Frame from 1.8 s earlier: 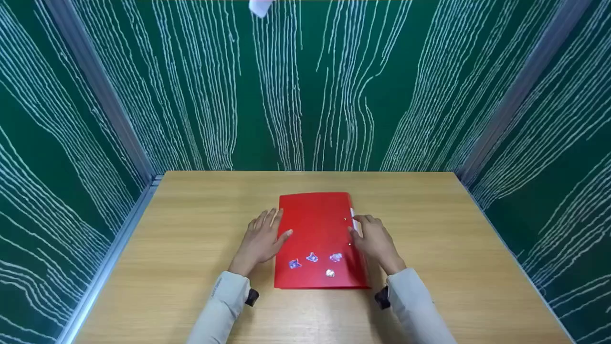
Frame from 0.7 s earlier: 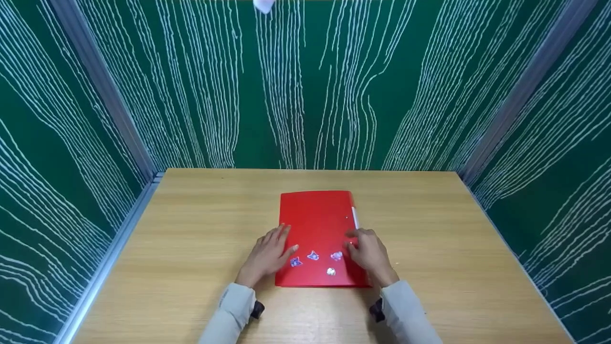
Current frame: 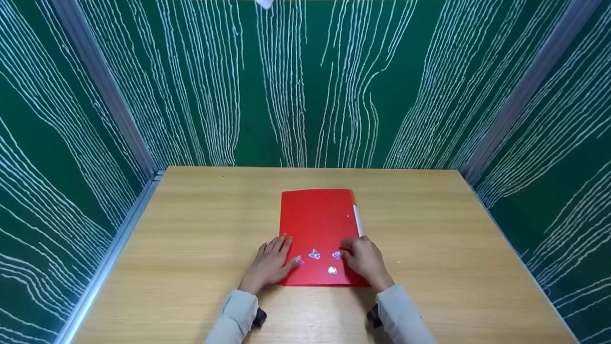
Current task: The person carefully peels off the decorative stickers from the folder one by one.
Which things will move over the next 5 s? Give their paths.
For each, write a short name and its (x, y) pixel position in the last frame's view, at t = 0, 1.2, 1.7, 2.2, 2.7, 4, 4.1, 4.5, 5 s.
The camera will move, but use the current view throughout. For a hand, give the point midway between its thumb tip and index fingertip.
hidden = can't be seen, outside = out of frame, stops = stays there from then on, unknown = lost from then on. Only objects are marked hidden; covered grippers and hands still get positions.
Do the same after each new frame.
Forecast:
pink and purple butterfly sticker: (337, 255) (336, 257) (337, 257) (336, 256) (336, 257) (336, 256) (337, 254) (344, 251) (354, 244)
right hand: (352, 247) (354, 248) (355, 252) (352, 252) (353, 251) (352, 252) (354, 251) (360, 247) (369, 239)

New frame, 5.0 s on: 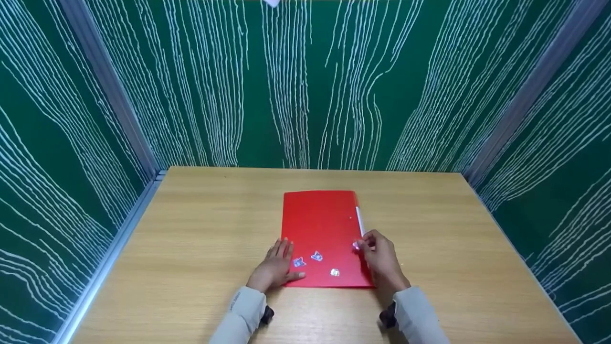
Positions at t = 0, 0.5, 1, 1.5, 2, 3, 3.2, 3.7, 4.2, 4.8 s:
pink and purple butterfly sticker: (357, 246) (372, 247) (383, 249) (385, 251) stops
right hand: (372, 241) (388, 241) (399, 244) (401, 246) stops

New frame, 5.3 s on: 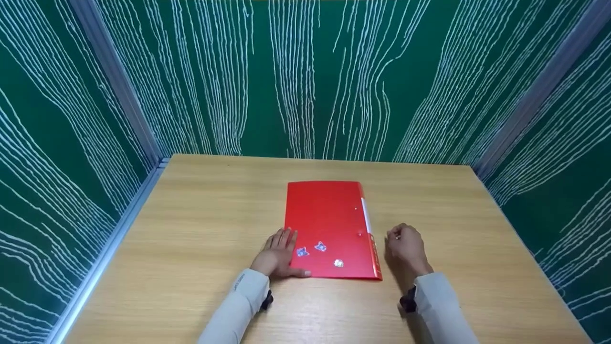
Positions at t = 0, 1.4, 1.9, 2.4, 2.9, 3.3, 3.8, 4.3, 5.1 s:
right hand: (402, 232) (372, 237) (359, 243) (349, 252) (347, 257) stops

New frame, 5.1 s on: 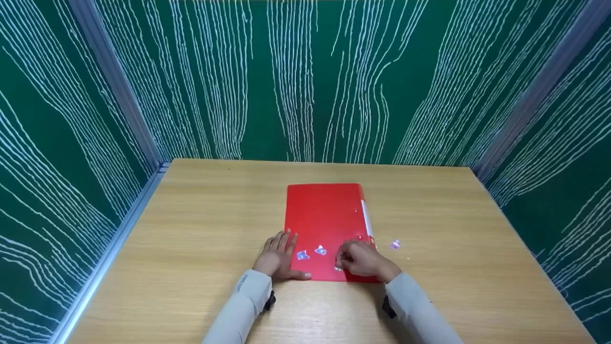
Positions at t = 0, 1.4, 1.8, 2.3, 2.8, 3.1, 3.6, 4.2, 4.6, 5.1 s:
pale green and white sticker: (339, 268) (341, 259) hidden hidden hidden hidden hidden hidden (413, 248) (413, 246)
right hand: (351, 262) (352, 257) (354, 253) (367, 244) (386, 240) (400, 238) (419, 240) (424, 243) stops

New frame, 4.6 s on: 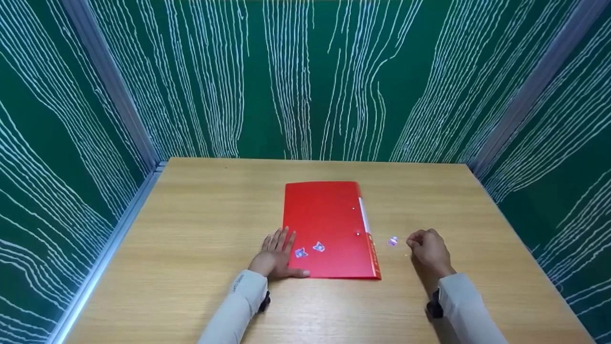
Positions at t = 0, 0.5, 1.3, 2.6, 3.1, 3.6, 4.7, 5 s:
right hand: (421, 241) (421, 241) (422, 241) (424, 243) (425, 240) (425, 234) (398, 225) (388, 225)

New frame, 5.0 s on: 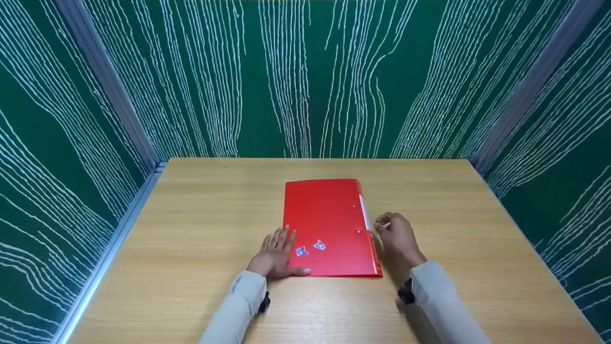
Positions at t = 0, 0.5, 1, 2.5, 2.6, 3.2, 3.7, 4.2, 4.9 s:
right hand: (389, 222) (373, 223) (358, 225) (332, 237) (332, 237) (328, 240) (330, 241) stops

